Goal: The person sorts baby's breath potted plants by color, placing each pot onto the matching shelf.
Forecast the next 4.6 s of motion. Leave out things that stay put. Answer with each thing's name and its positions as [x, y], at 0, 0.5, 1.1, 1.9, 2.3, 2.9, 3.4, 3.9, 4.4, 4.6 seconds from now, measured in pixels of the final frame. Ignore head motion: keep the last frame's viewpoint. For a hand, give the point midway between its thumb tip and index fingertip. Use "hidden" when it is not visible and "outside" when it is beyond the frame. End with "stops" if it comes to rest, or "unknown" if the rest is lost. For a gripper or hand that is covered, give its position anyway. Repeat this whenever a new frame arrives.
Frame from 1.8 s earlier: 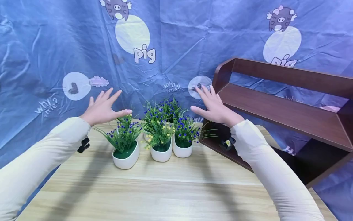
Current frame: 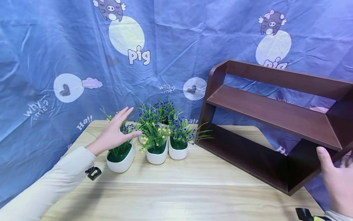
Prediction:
blue-flowered plant in white oval pot: [119, 154] [119, 154] [119, 154] [119, 154] [120, 153] [120, 152] [119, 153] [113, 150] [111, 137] [117, 128]
left hand: [138, 120] [118, 117] [91, 134] [107, 154] [112, 157] [117, 157] [115, 157] [108, 155] [107, 142] [114, 133]
right hand: [346, 147] [343, 150] [345, 147] [339, 141] [338, 141] [338, 141] [338, 140] stops

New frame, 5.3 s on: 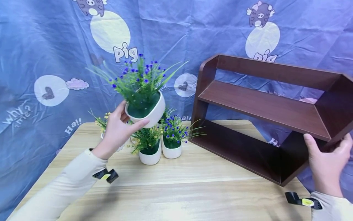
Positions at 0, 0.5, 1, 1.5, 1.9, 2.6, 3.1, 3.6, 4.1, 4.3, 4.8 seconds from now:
blue-flowered plant in white oval pot: [144, 102] [185, 90] [224, 80] [253, 77] [259, 85] [252, 85] [253, 85] [258, 86] [268, 88] stops
left hand: [142, 108] [182, 94] [223, 84] [256, 79] [261, 87] [256, 87] [252, 92] [255, 96] [262, 101] [260, 99] [243, 99]

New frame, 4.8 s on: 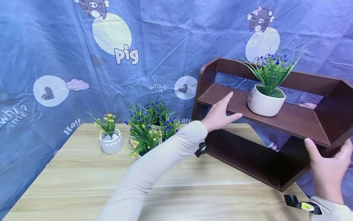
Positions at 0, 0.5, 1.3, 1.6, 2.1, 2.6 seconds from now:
left hand: [242, 102] [212, 105] [138, 113] [114, 118] [96, 130] [103, 139]

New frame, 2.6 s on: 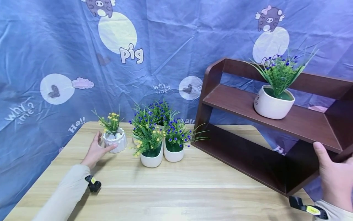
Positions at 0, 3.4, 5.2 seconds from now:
yellow-flowered plant in ribbed white pot: [114, 133] [154, 112] [228, 151]
left hand: [107, 138] [154, 122] [229, 156]

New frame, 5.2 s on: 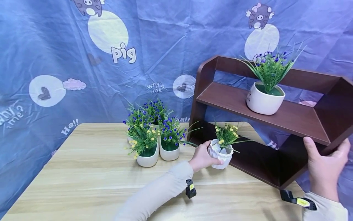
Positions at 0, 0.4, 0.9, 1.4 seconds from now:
yellow-flowered plant in ribbed white pot: [222, 147] [221, 142] [220, 139] [219, 138]
left hand: [224, 152] [222, 146] [222, 145] [221, 143]

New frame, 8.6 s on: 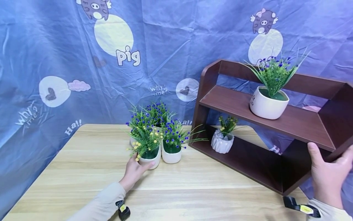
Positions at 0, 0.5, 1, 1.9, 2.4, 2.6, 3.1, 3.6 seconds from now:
yellow-flowered plant in white oval pot: [148, 151] [148, 151] [144, 156] [161, 168] [188, 167] [205, 170] [228, 174] [244, 170]
left hand: [148, 158] [147, 158] [143, 162] [157, 174] [185, 173] [206, 176] [230, 178] [244, 172]

